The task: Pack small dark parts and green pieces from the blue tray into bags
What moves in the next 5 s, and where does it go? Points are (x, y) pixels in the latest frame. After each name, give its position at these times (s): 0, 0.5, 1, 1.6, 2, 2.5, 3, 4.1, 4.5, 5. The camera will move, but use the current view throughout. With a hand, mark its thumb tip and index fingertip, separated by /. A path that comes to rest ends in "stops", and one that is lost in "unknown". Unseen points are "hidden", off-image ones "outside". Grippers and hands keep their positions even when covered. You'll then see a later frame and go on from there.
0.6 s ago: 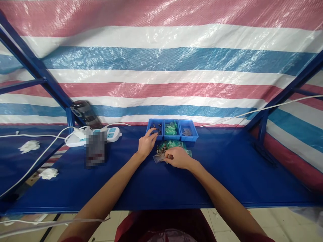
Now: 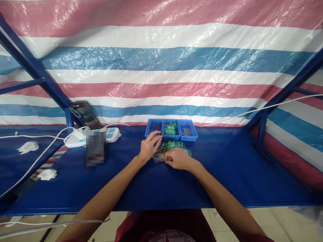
small clear plastic bag: (164, 157) (169, 144) (167, 142) (167, 141) (167, 140) (168, 141) (168, 142) (167, 141) (164, 137) (168, 142)
left hand: (160, 140)/(163, 137) (167, 148)/(170, 144) (166, 144)/(166, 144) (167, 143)/(167, 147) (167, 143)/(166, 144) (167, 143)/(166, 145) (167, 143)/(166, 144) (164, 141)/(163, 141) (162, 139)/(161, 138) (166, 141)/(165, 143)
right hand: (167, 162)/(168, 163) (172, 143)/(172, 146) (170, 143)/(171, 146) (170, 144)/(169, 145) (170, 144)/(171, 146) (171, 143)/(172, 146) (170, 143)/(171, 148) (182, 134)/(169, 131) (183, 134)/(167, 134) (175, 139)/(167, 141)

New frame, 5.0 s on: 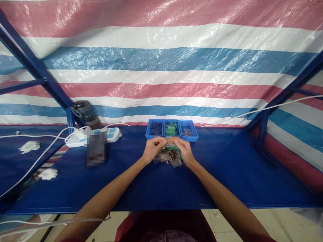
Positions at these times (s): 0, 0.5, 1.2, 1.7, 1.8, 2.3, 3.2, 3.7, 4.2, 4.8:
right hand: (176, 139)/(168, 141) (175, 140)/(168, 140) (172, 142)/(172, 143) stops

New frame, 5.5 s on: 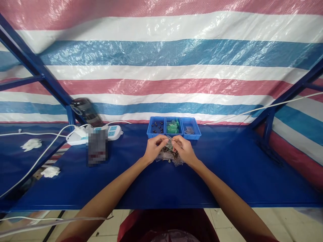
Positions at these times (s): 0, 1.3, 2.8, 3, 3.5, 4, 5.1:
small clear plastic bag: (170, 141) (189, 130) stops
small green plastic bag: hidden (173, 144) (170, 136) (171, 137) (171, 138) stops
right hand: (172, 142)/(172, 143) (178, 148)/(173, 141) (174, 140)/(175, 144) (174, 140)/(174, 143) (174, 141)/(175, 145) (174, 141)/(174, 145) (174, 142)/(178, 148)

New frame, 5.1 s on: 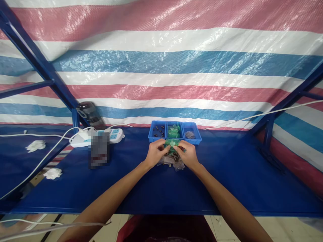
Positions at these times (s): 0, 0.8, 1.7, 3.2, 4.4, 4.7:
right hand: (175, 146)/(179, 153) (176, 145)/(178, 151) (175, 146)/(176, 152) stops

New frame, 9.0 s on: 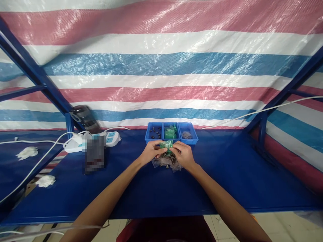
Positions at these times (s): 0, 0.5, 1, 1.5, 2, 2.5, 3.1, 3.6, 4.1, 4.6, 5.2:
left hand: (168, 149)/(168, 147) (168, 147)/(167, 146) (169, 148)/(165, 150) (169, 148)/(167, 154) (165, 144)/(164, 151) (164, 143)/(165, 147) (165, 144)/(161, 154) (165, 145)/(165, 145) (166, 146)/(165, 147) (169, 149)/(168, 147) (165, 146)/(164, 143)
right hand: (171, 147)/(171, 151) (171, 148)/(169, 151) (173, 146)/(171, 149) (174, 143)/(174, 147) (171, 147)/(173, 152) (173, 145)/(172, 147) (173, 146)/(172, 149) (174, 145)/(172, 148) (174, 145)/(172, 147) (173, 146)/(172, 148) (169, 148)/(167, 144)

